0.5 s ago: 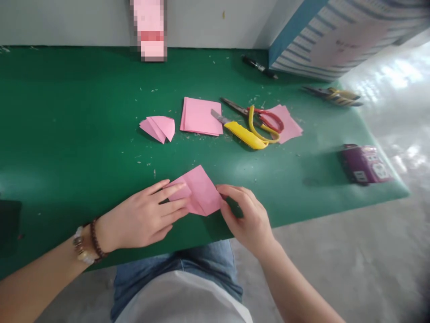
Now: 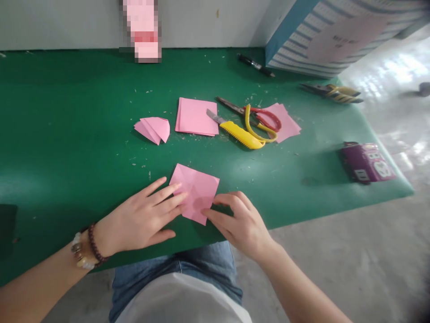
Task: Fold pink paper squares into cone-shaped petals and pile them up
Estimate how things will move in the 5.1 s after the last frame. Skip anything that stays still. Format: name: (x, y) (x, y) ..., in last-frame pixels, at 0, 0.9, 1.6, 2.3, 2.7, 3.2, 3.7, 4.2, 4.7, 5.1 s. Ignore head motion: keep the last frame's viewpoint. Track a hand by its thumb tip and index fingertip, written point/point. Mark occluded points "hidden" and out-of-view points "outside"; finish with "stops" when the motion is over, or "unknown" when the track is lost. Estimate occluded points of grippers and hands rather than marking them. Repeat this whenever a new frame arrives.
creased pink paper square: (195, 193) (192, 186) (192, 186) (194, 187) (194, 187) (194, 187) (194, 187) (194, 188) (194, 187) (191, 184)
left hand: (177, 231)/(185, 209) (180, 240)/(193, 209) (180, 241)/(197, 205) (176, 227)/(194, 206) (176, 223)/(194, 207) (175, 224)/(192, 211) (175, 223)/(193, 209) (172, 224)/(194, 200) (173, 227)/(190, 199) (173, 222)/(185, 209)
right hand: (215, 210)/(204, 212) (199, 197)/(194, 197) (198, 196)/(194, 196) (194, 223)/(187, 218) (196, 227)/(186, 223) (198, 252)/(202, 236) (214, 240)/(221, 229) (207, 201)/(207, 204) (184, 214)/(185, 219) (226, 190)/(210, 186)

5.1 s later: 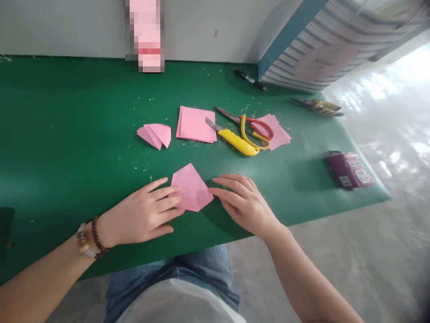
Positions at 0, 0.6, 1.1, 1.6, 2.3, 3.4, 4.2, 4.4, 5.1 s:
left hand: (173, 225)/(185, 212) (175, 228)/(183, 204) (176, 233)/(184, 209) (177, 233)/(189, 206) (177, 234)/(193, 203) (174, 227)/(187, 211) (172, 225)/(188, 211) (172, 225)/(186, 212) (173, 231)/(188, 196)
right hand: (224, 194)/(209, 190) (213, 197)/(202, 198) (206, 208)/(200, 208) (197, 197)/(195, 195) (195, 197)/(192, 196) (197, 198)/(193, 194) (209, 230)/(209, 218) (218, 224)/(219, 215) (189, 206)/(188, 212)

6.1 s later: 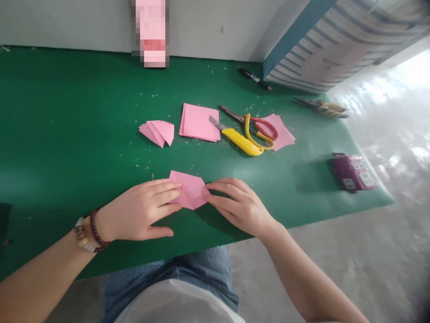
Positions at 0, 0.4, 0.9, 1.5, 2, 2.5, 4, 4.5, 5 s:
left hand: (173, 227)/(181, 206) (174, 226)/(185, 204) (175, 228)/(183, 205) (177, 235)/(191, 204) (176, 236)/(189, 208) (176, 238)/(192, 207) (177, 233)/(190, 198) (176, 232)/(189, 201) (174, 228)/(189, 209)
right hand: (216, 200)/(204, 198) (211, 202)/(204, 202) (209, 208)/(203, 208) (195, 192)/(193, 191) (195, 191)/(191, 190) (194, 189)/(191, 190) (187, 210)/(190, 213) (190, 226)/(192, 225) (196, 232)/(196, 227)

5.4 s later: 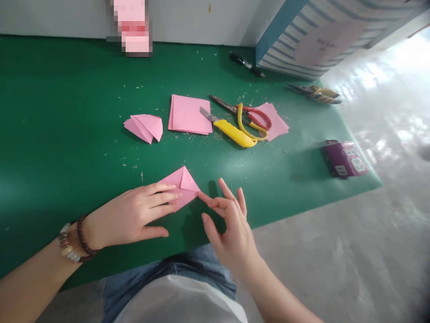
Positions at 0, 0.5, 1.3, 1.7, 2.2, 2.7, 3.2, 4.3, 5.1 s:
creased pink paper square: (180, 188) (181, 188) (178, 195) (177, 194) (176, 190) (180, 189) (172, 171) (175, 170) (167, 172)
left hand: (168, 227)/(184, 203) (168, 228)/(182, 204) (171, 211)/(178, 185) (175, 214)/(175, 180) (181, 179)/(167, 168) (165, 181)/(171, 186) (160, 168)/(158, 148) (174, 181)/(166, 154) (165, 165)/(158, 147)
right hand: (209, 213)/(210, 209) (214, 207)/(215, 206) (187, 205)/(184, 185) (194, 186)/(183, 177) (186, 166)/(175, 162) (187, 158)/(191, 156) (186, 166)/(191, 177) (192, 163)/(180, 159) (184, 182)/(163, 179)

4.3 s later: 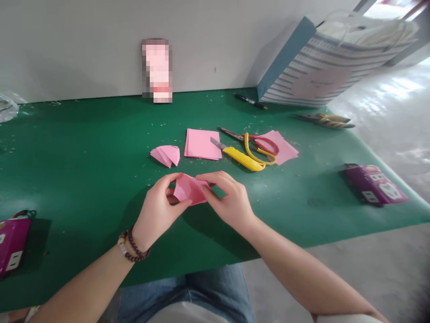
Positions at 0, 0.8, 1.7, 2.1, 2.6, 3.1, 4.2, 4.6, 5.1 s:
creased pink paper square: (190, 190) (184, 191) (185, 196) (194, 205) (196, 200) (192, 197) (193, 193) (194, 195) (196, 196)
left hand: (189, 199)/(183, 177) (183, 186)/(177, 171) (176, 188)/(172, 171) (183, 192)/(185, 182) (181, 205)/(197, 176) (182, 198)/(190, 189) (182, 193)/(191, 183) (180, 192)/(189, 184) (181, 195)/(189, 193)
right hand: (204, 185)/(194, 181) (198, 201)/(181, 198) (191, 219)/(186, 184) (196, 198)/(196, 193) (197, 190)/(200, 188) (194, 192)/(192, 191) (201, 197)/(194, 192) (207, 197)/(192, 190) (206, 195)/(197, 189)

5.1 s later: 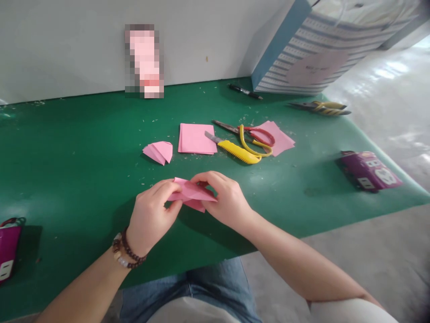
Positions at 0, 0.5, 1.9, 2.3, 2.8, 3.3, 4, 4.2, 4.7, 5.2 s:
left hand: (175, 193)/(183, 191) (177, 194)/(189, 190) (181, 184)/(179, 184) (186, 186)/(178, 189) (186, 187)/(178, 176) (182, 182)/(177, 175) (181, 183)/(172, 172) (182, 182)/(175, 174) (183, 187)/(178, 176) (181, 186)/(182, 180)
right hand: (201, 192)/(192, 186) (205, 192)/(191, 184) (196, 185)/(193, 183) (196, 183)/(192, 187) (196, 184)/(190, 177) (195, 184)/(192, 177) (195, 180)/(188, 174) (191, 179)/(188, 182) (189, 180)/(186, 184) (196, 186)/(184, 178)

